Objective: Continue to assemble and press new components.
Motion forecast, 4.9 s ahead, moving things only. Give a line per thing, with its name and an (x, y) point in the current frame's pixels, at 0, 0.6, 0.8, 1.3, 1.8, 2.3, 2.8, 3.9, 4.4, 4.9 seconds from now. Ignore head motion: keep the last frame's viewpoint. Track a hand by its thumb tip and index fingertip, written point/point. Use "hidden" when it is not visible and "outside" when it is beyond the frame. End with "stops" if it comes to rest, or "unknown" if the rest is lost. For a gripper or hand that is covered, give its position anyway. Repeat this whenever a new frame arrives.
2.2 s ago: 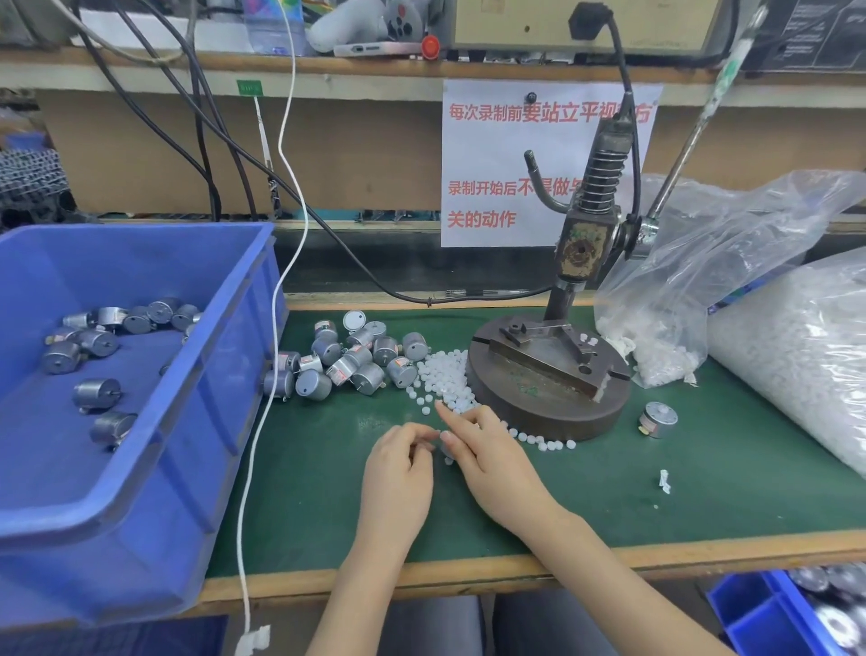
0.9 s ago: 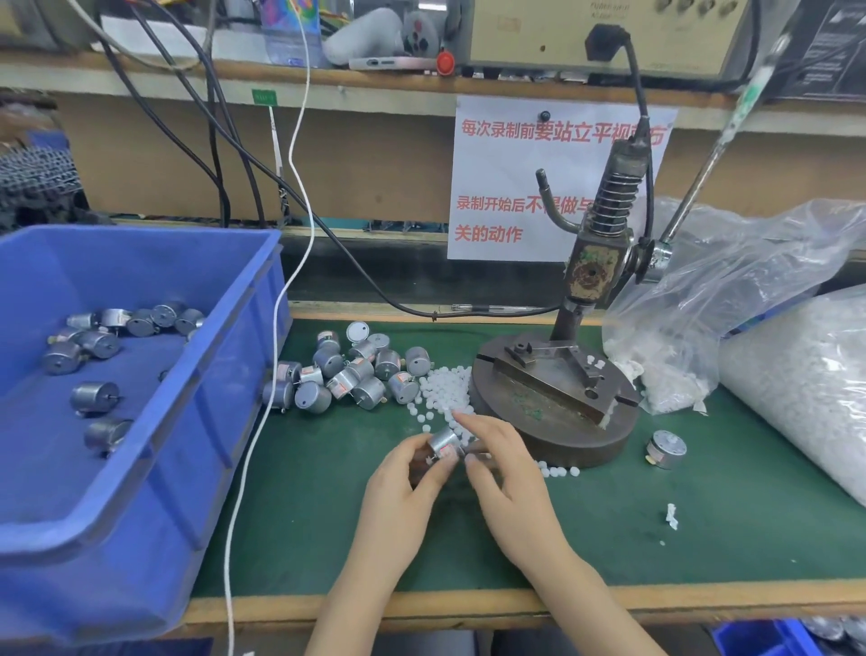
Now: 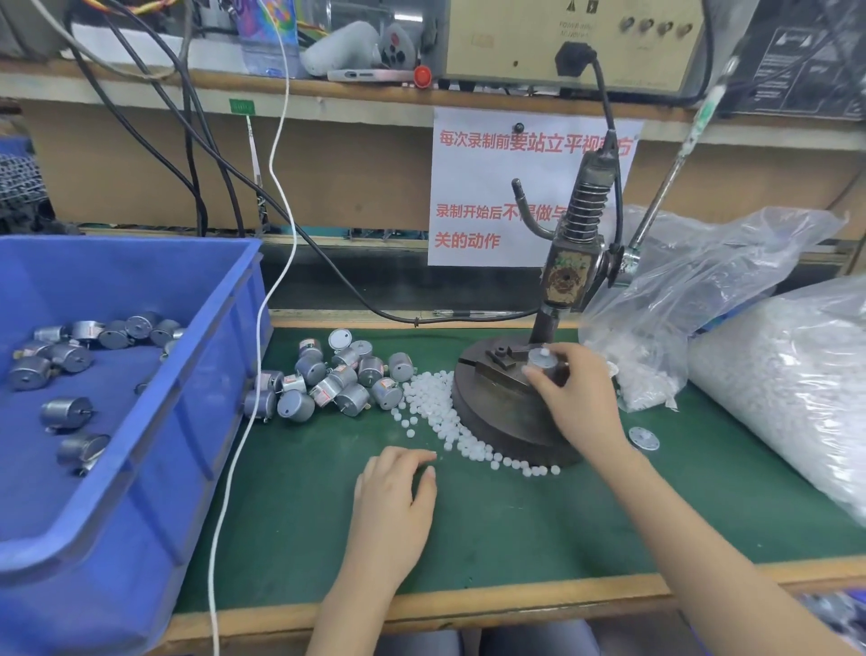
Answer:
small silver motor: (543, 361) (542, 361) (542, 361) (542, 361) (542, 361) (539, 358) (614, 441) (620, 453) stops
small silver motor: (387, 392) (387, 392) (387, 392) (387, 392) (387, 392) (387, 392) (387, 392) (387, 392) (407, 392) (451, 421)
metal press lever: (683, 156) (683, 156) (684, 150) (717, 188) (704, 214) (684, 154) stops
left hand: (429, 459)/(438, 444) (422, 460)/(438, 459) (420, 462)/(436, 459) (420, 464)/(437, 464) (422, 462)/(438, 459) (464, 499)/(459, 454) (459, 471)/(452, 429) (412, 439)/(412, 439) (411, 442)/(414, 443) (420, 452)/(432, 437)
right hand: (524, 367)/(541, 350) (591, 300)/(636, 274) (618, 251)/(659, 219) (623, 240)/(638, 243) (616, 259)/(628, 234) (526, 362)/(536, 338) (592, 447)/(603, 420) (396, 387)/(395, 365) (396, 396)/(395, 362) (441, 428)/(449, 401)

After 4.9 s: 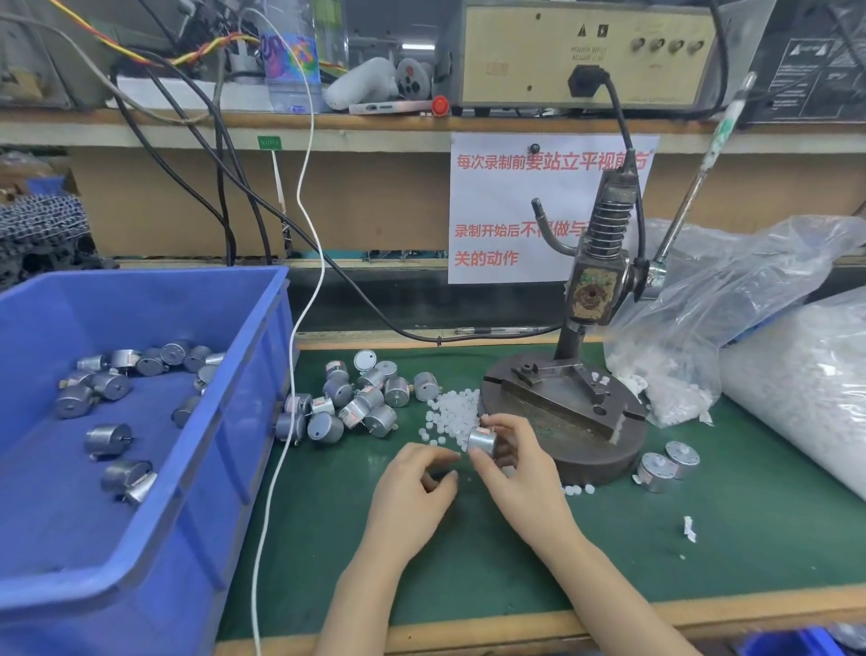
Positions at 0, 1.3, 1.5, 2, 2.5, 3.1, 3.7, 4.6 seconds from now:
small silver motor: (482, 441) hidden hidden (463, 471) (475, 500) (554, 385) (573, 371) (568, 378)
metal press lever: (704, 170) (704, 170) (704, 170) (704, 170) (704, 170) (704, 170) (704, 170) (730, 213)
left hand: (450, 472)/(462, 457) (419, 458)/(438, 451) (418, 447)/(432, 439) (425, 439)/(427, 416) (430, 441)/(429, 442) stops
right hand: (471, 448)/(478, 421) (440, 466)/(434, 419) (437, 467)/(430, 420) (440, 470)/(449, 416) (464, 505)/(460, 459) (533, 391)/(550, 367) (550, 354)/(597, 320) (644, 260)/(655, 261)

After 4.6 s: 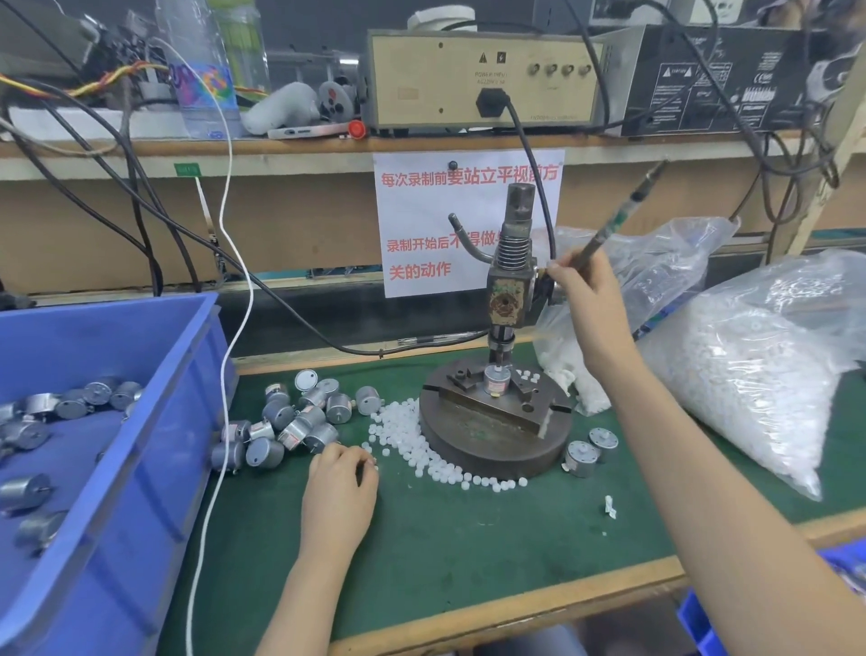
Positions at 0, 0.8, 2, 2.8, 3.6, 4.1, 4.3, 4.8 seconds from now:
small silver motor: (497, 380) (497, 380) (572, 461) (578, 453) stops
small silver motor: (321, 437) (321, 437) (321, 437) (321, 437) (336, 424) (420, 463) (408, 461) (395, 473)
metal press lever: (616, 220) (593, 181) stops
left hand: (365, 454)/(370, 457) (371, 459)/(371, 462) (374, 462)/(373, 462) (394, 478)/(385, 459) (387, 476)/(383, 446) (393, 468)/(389, 485) (368, 454)/(376, 469) (365, 455)/(372, 468)
right hand: (548, 267)/(555, 267) (508, 367)/(521, 337) (560, 467)/(583, 444) (356, 429)/(343, 412) (316, 431)/(331, 418) (400, 462)/(404, 426) (391, 463)/(394, 425) (383, 468)/(384, 428)

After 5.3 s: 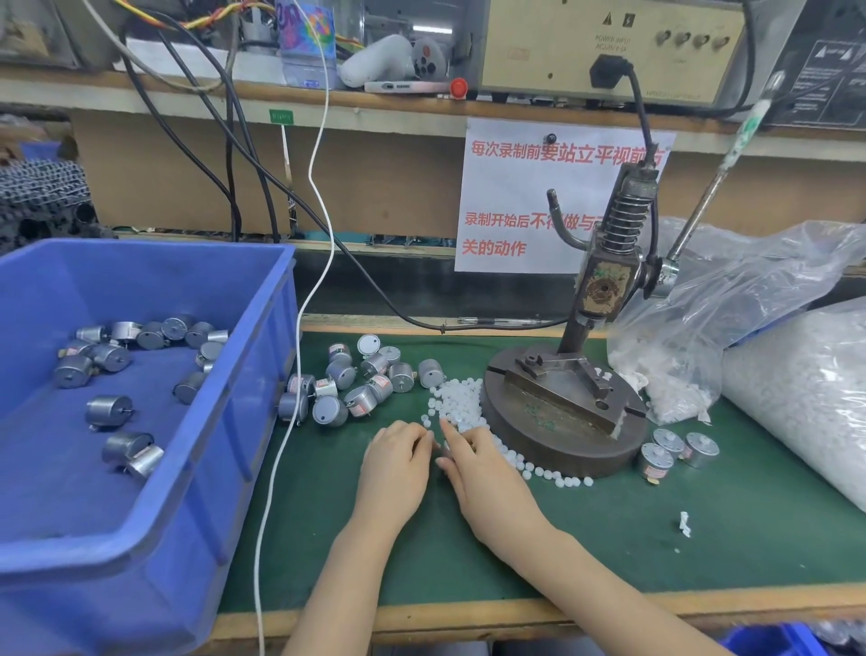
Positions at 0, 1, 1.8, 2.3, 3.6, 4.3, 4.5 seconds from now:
small silver motor: (441, 452) (453, 463) (530, 393) (576, 374) stops
metal press lever: (721, 170) (721, 170) (721, 170) (721, 170) (744, 232) (725, 166) (725, 166)
left hand: (421, 426)/(429, 442) (426, 429)/(431, 446) (428, 430)/(433, 444) (428, 430)/(432, 444) (448, 438)/(433, 399) (430, 438)/(434, 419) (435, 436)/(436, 414)
right hand: (436, 450)/(439, 404) (421, 480)/(455, 450) (505, 400)/(531, 371) (569, 376)/(567, 345) (669, 249)/(672, 258) (575, 357)/(597, 334) (556, 369)/(565, 351)

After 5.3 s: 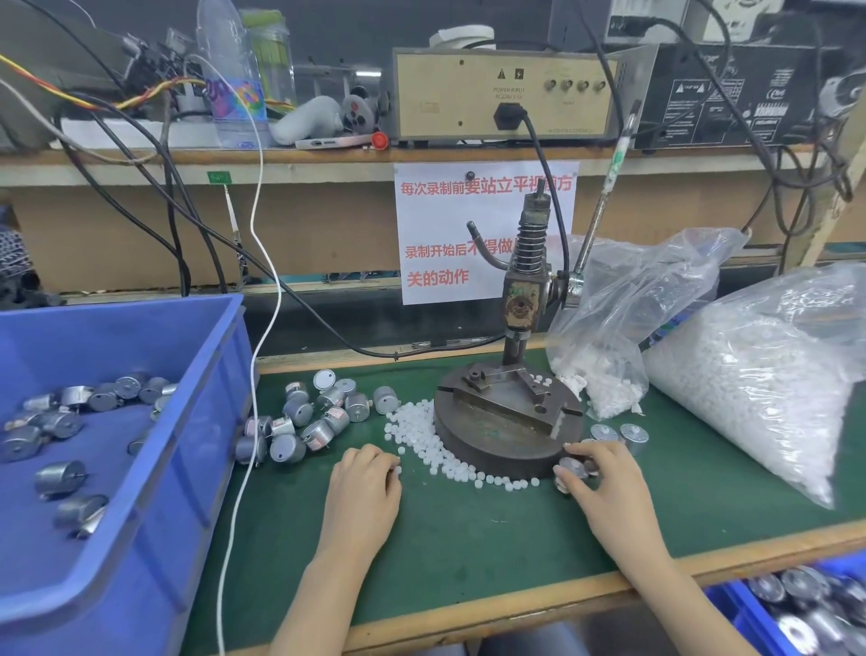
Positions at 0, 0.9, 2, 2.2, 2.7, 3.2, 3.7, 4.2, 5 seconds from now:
small silver motor: (386, 399) (386, 399) (416, 416) (432, 453) (419, 474) (415, 479) (411, 478) (431, 461) (415, 474)
left hand: (393, 458)/(399, 447) (401, 460)/(401, 457) (415, 473)/(406, 475) (424, 480)/(410, 485) (385, 455)/(396, 466) (385, 452)/(393, 464) (386, 454)/(393, 462) (415, 478)/(411, 475) (409, 473)/(404, 478)
right hand: (556, 472)/(562, 452) (411, 416)/(404, 407) (411, 423)/(397, 406) (423, 451)/(410, 433) (418, 458)/(407, 430) (413, 462)/(403, 426) (400, 467)/(394, 427) (434, 441)/(423, 417) (413, 456)/(403, 429)

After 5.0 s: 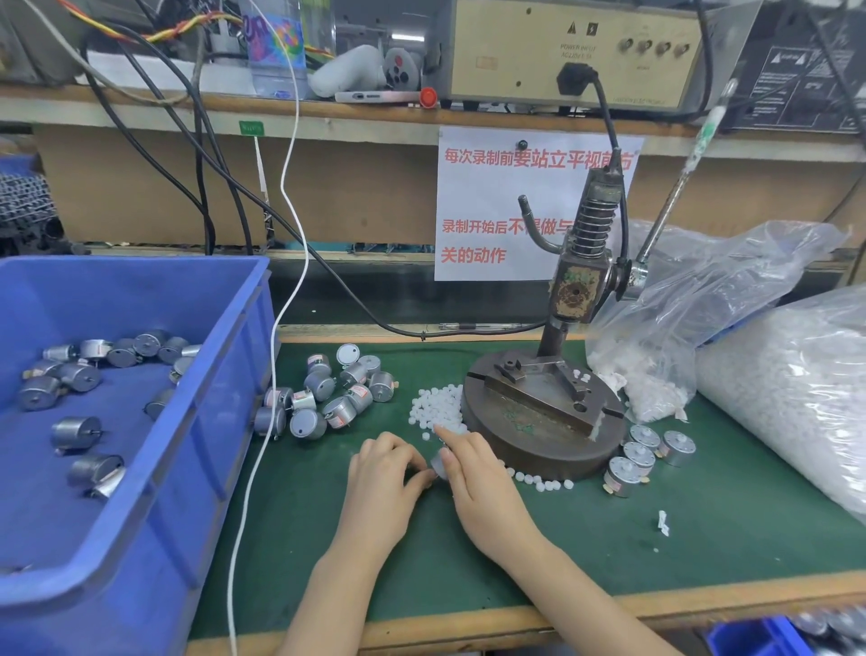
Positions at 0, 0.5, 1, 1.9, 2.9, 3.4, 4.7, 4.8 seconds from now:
small silver motor: (441, 464) (435, 462) (428, 468) (444, 453) (562, 374) (551, 371) stops
metal press lever: (685, 173) (685, 173) (685, 173) (685, 173) (685, 173) (685, 173) (704, 223) (690, 190)
left hand: (433, 462)/(427, 466) (409, 452)/(416, 445) (397, 447)/(407, 443) (396, 448)/(400, 446) (402, 450)/(404, 450) (403, 449)/(404, 452) (403, 455)/(403, 459) (401, 455)/(399, 458)
right hand: (441, 445)/(431, 414) (440, 439)/(428, 415) (428, 447)/(420, 417) (416, 461)/(408, 429) (536, 376)/(559, 362) (542, 373)/(561, 360) (629, 278)/(637, 249) (619, 321)/(642, 281)

